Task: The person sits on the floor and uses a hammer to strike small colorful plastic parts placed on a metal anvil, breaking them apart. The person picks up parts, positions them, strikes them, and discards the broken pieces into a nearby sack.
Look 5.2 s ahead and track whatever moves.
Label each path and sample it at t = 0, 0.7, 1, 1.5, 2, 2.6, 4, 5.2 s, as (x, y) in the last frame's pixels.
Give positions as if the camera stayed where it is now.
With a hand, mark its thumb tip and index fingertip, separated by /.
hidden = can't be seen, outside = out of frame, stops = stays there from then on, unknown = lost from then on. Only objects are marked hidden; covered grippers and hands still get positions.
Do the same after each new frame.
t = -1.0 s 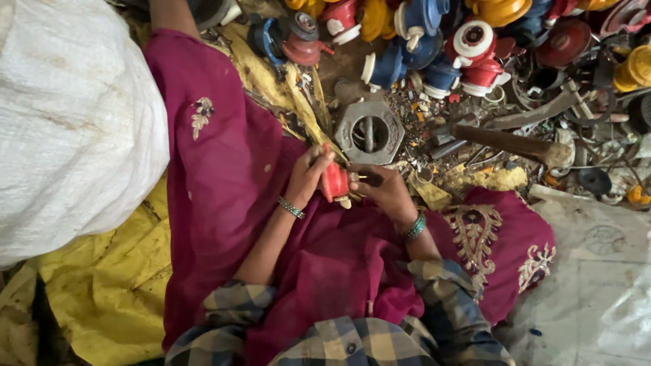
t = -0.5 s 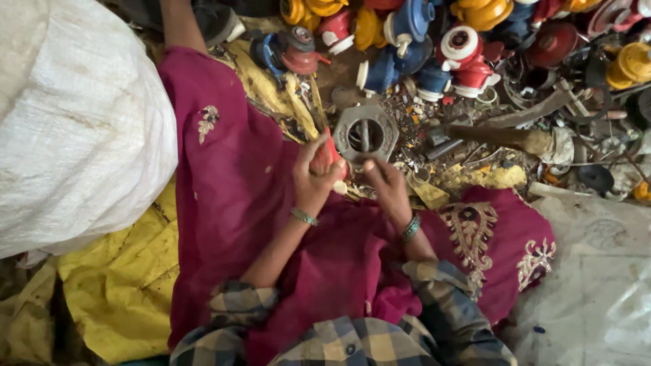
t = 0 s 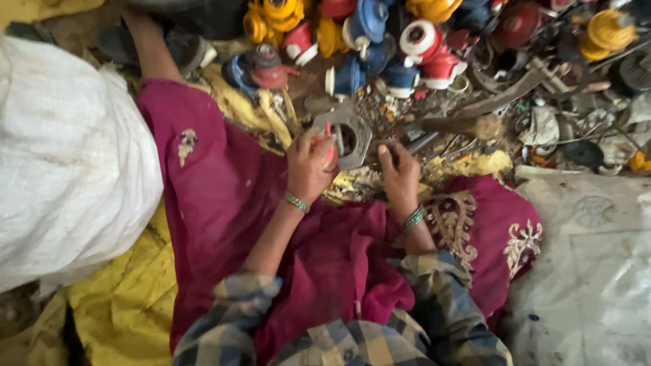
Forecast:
red gas regulator with cream knob: (324, 150) (305, 151) (314, 162) (247, 152) (225, 158) (220, 160) (264, 163) (319, 164)
left hand: (338, 153)/(336, 131) (324, 156)/(307, 136) (316, 160)/(307, 141) (249, 152)/(237, 135) (217, 152)/(209, 143) (211, 151)/(204, 143) (248, 157)/(249, 146) (322, 178)/(292, 143)
right hand: (384, 145)/(379, 141) (376, 150)/(371, 147) (350, 160)/(337, 164) (337, 187)/(335, 176) (332, 204)/(321, 196) (319, 205)/(318, 195) (378, 169)/(381, 163) (343, 163)/(343, 154)

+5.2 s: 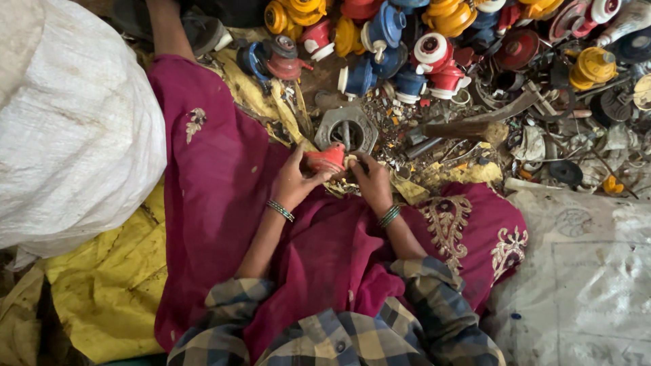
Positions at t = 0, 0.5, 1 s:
left hand: (329, 175)/(303, 138) (304, 156)/(315, 156) (312, 165)/(317, 160)

